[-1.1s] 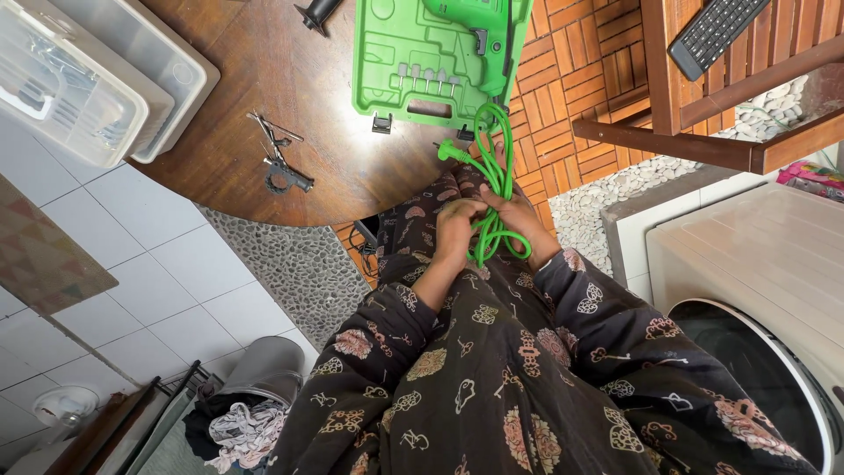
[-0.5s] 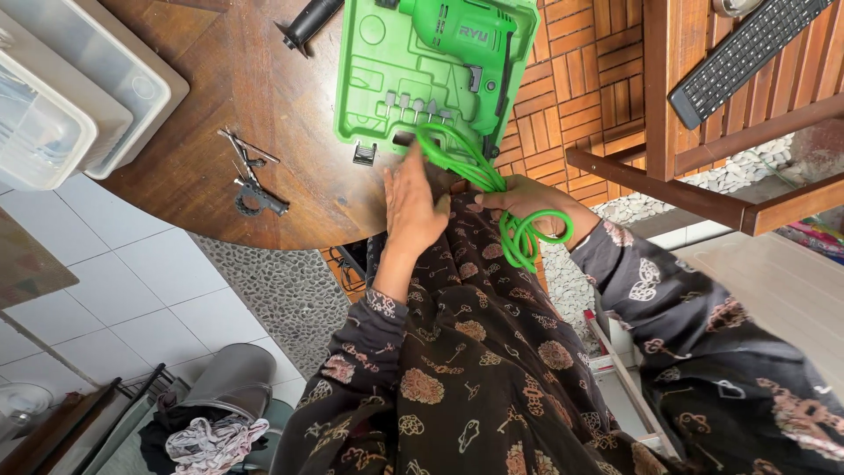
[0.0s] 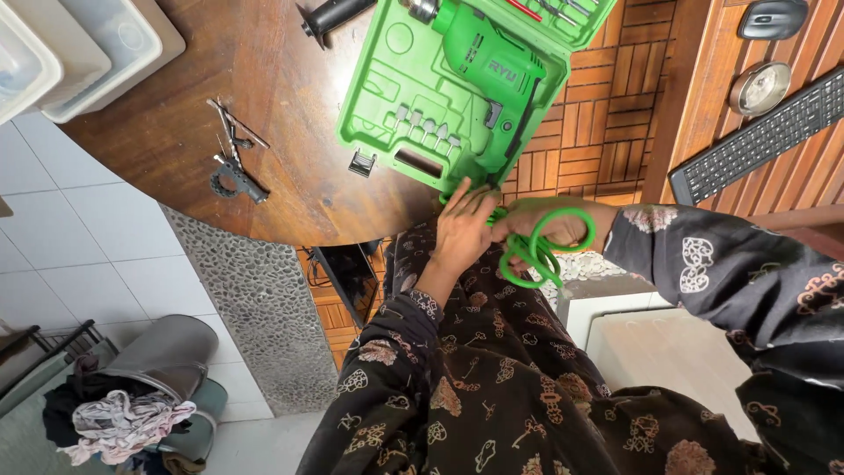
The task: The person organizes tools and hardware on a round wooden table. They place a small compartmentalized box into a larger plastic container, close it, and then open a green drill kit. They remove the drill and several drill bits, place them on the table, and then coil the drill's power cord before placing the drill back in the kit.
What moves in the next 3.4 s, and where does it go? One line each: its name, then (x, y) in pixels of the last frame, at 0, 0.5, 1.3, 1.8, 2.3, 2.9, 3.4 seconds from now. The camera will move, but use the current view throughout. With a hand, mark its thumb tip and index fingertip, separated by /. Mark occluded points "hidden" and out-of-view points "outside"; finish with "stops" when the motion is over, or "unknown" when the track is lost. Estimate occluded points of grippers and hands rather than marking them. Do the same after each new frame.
green drill power cord: (527, 237) (444, 95) (448, 99) (462, 91) (474, 98) (469, 95) (460, 89)
left hand: (484, 216)/(499, 191) (480, 117)/(470, 105) (482, 110)/(458, 105) (482, 102)/(469, 97) (491, 119)/(476, 108) (491, 114)/(479, 103) (485, 118)/(475, 102)
right hand: (491, 234)/(500, 239) (496, 115)/(491, 107) (471, 200)/(482, 173) (475, 183)/(485, 176) (471, 181)/(486, 170) (474, 194)/(490, 169) (475, 167)/(492, 138)

